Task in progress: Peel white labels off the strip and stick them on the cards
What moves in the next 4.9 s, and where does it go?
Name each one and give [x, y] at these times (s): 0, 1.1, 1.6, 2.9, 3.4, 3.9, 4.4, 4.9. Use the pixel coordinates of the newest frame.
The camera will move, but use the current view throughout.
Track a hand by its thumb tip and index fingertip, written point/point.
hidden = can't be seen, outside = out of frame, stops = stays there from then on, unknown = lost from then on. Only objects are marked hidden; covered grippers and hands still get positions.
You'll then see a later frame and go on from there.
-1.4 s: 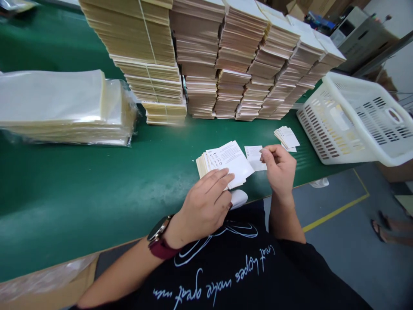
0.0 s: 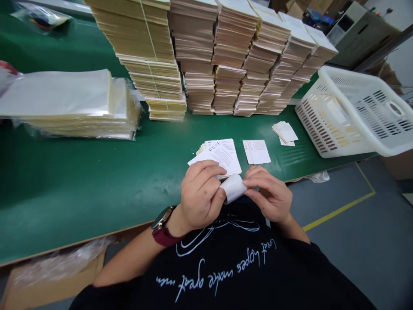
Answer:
white label backing strip: [233, 187] [221, 201] [224, 203] [222, 189] [222, 188] [222, 194] [221, 196] [216, 192]
white printed card: [213, 160] [229, 181] [231, 184] [221, 155] [221, 155] [222, 155] [229, 149] [256, 152]
small white label: hidden [252, 155] [256, 166] [226, 157] [223, 159] hidden hidden hidden
left hand: [221, 186]/[223, 189] [208, 203]/[216, 201] [213, 205]/[222, 202] [212, 193]/[219, 191] [213, 192]/[220, 189] [213, 191]/[218, 192] [212, 191]/[215, 194] [211, 190]/[206, 194]
right hand: [245, 194]/[242, 187] [251, 157]/[257, 152] [248, 173]/[268, 158] [233, 154]/[231, 149] [231, 154]/[229, 151] [223, 152]/[234, 152] [230, 145]/[236, 152] [256, 161]/[257, 151]

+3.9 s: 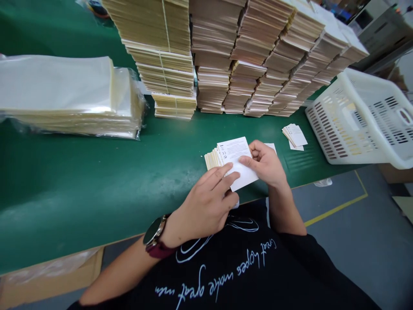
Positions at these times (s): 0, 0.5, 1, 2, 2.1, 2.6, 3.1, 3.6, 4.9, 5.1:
white label backing strip: [236, 204] [234, 207] [235, 205] [255, 217] [254, 210] [242, 200] [242, 200] [241, 202] [230, 211] [233, 209]
white printed card: [237, 163] [247, 157] [277, 163] [277, 163] [277, 163] [277, 163] hidden hidden hidden hidden
white printed card: hidden hidden [237, 160] [237, 160] [237, 160] [237, 160] [237, 160] [238, 160] [278, 159] [278, 159]
small white label: hidden hidden hidden [278, 224] [308, 216] [240, 164] hidden hidden hidden hidden
left hand: [227, 200]/[232, 202] [225, 201]/[228, 204] [230, 204]/[222, 207] [239, 220]/[243, 218] [235, 214]/[239, 212] [231, 202]/[237, 199] [231, 201]/[236, 200] [230, 202]/[235, 201] [211, 202]/[219, 205] [213, 202]/[226, 203]
right hand: [238, 159]/[248, 159] [246, 152]/[251, 158] [272, 169]/[274, 159] [290, 217]/[287, 223] [316, 204]/[314, 209] [245, 156]/[244, 157] [243, 154]/[247, 141] [238, 158]/[246, 155] [246, 227]/[240, 213] [252, 222]/[246, 215]

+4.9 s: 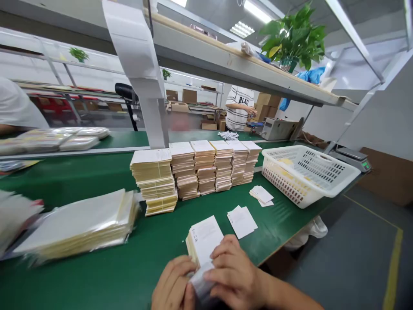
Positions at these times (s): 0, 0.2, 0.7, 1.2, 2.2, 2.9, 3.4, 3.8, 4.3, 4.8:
white label backing strip: [202, 282] [202, 277] [218, 289] [219, 280] [221, 282] [223, 283] [216, 286] [219, 277] [226, 274] [223, 272]
white printed card: [208, 237] [208, 237] [208, 237] [208, 237] [213, 234] [222, 225] [242, 222] [239, 225] [239, 225] hidden
small white label: hidden hidden [227, 293] [217, 242] hidden hidden hidden hidden hidden hidden
small white label: hidden hidden hidden hidden hidden hidden hidden hidden [246, 231] [222, 233]
left hand: [187, 278]/[195, 282] [189, 280]/[197, 274] [203, 293]/[211, 290] [210, 287]/[216, 279] [210, 286]/[216, 285] [213, 284]/[218, 284] [205, 291]/[205, 295] [211, 288]/[215, 282] [216, 275]/[219, 273] [217, 277]/[219, 275]
right hand: [215, 295]/[206, 277] [216, 283]/[208, 275] [242, 279]/[235, 288] [219, 232]/[219, 236] [216, 233]/[226, 229] [230, 218]/[231, 222] [246, 229]/[251, 227] [233, 279]/[229, 280] [250, 224]/[250, 224] [226, 225]/[226, 225]

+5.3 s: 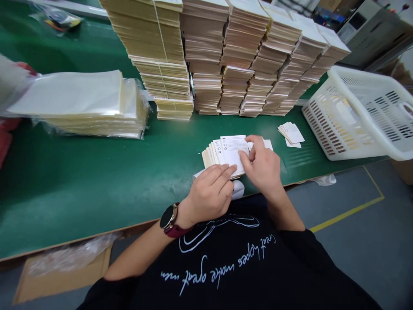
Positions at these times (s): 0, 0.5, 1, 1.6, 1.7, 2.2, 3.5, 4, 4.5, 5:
white printed card: [235, 153] [237, 152] [233, 149] [270, 150] [267, 152] [268, 149] [268, 149] [268, 149] hidden hidden
white printed card: hidden hidden hidden [231, 155] [231, 155] [231, 155] [231, 155] [231, 153] [237, 151] [262, 142]
left hand: [230, 189]/[231, 190] [232, 189]/[231, 191] [231, 188]/[232, 189] [226, 189]/[224, 196] [224, 190]/[223, 196] [232, 199]/[240, 199] [223, 192]/[228, 186] [222, 192]/[228, 187] [224, 189]/[230, 189] [220, 191]/[219, 191]
right hand: [242, 150]/[244, 144] [242, 150]/[248, 152] [227, 152]/[241, 142] [272, 141]/[275, 139] [270, 146]/[277, 139] [252, 204]/[252, 198] [235, 151]/[234, 155] [232, 160]/[243, 153] [241, 151]/[247, 156] [266, 166]/[272, 150]

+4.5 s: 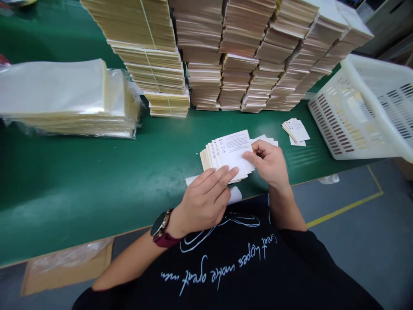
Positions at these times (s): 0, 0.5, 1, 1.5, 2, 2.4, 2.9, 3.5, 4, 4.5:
white printed card: [238, 152] [265, 141] [265, 141] [265, 141] [265, 141] [265, 141] [265, 141] hidden hidden hidden
white printed card: hidden [234, 155] [234, 155] [234, 155] [234, 155] [234, 155] [236, 152] [268, 150] stops
small white label: hidden hidden hidden [240, 160] [231, 157] [231, 156] hidden hidden hidden hidden
left hand: [224, 196]/[230, 194] [219, 199]/[219, 200] [224, 202]/[232, 199] [226, 198]/[231, 195] [225, 195]/[229, 190] [225, 195]/[230, 188] [225, 196]/[231, 189] [217, 195]/[219, 197] [224, 202]/[233, 198] [224, 197]/[231, 193]
right hand: [242, 154]/[250, 158] [269, 170]/[277, 152] [246, 202]/[241, 206] [251, 150]/[250, 150] [239, 151]/[237, 150] [238, 152]/[236, 148] [237, 159]/[248, 162] [260, 179]/[264, 163] [249, 202]/[244, 207] [241, 151]/[242, 156]

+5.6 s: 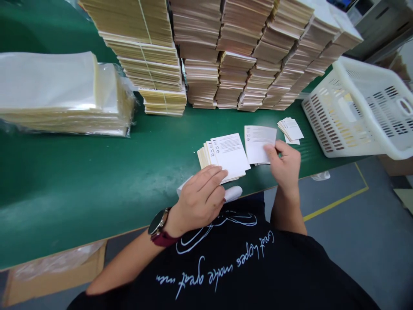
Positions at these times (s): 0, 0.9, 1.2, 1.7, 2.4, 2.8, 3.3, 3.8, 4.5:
white printed card: [231, 154] [231, 154] [231, 154] [231, 154] [235, 151] [252, 147] [264, 148] [268, 144] [268, 144]
small white label: hidden [273, 189] [238, 161] [230, 160] hidden hidden hidden hidden hidden
left hand: [221, 194]/[224, 196] [222, 196]/[226, 195] [223, 194]/[229, 192] [224, 195]/[229, 191] [224, 194]/[228, 192] [225, 194]/[229, 192] [227, 199]/[221, 203] [225, 198]/[230, 200] [224, 194]/[231, 190]
right hand: [264, 146]/[263, 152] [281, 182]/[278, 188] [243, 151]/[243, 154] [238, 152]/[237, 157] [238, 152]/[240, 157] [255, 146]/[253, 137] [271, 149]/[277, 146] [246, 203]/[245, 200] [245, 151]/[245, 152]

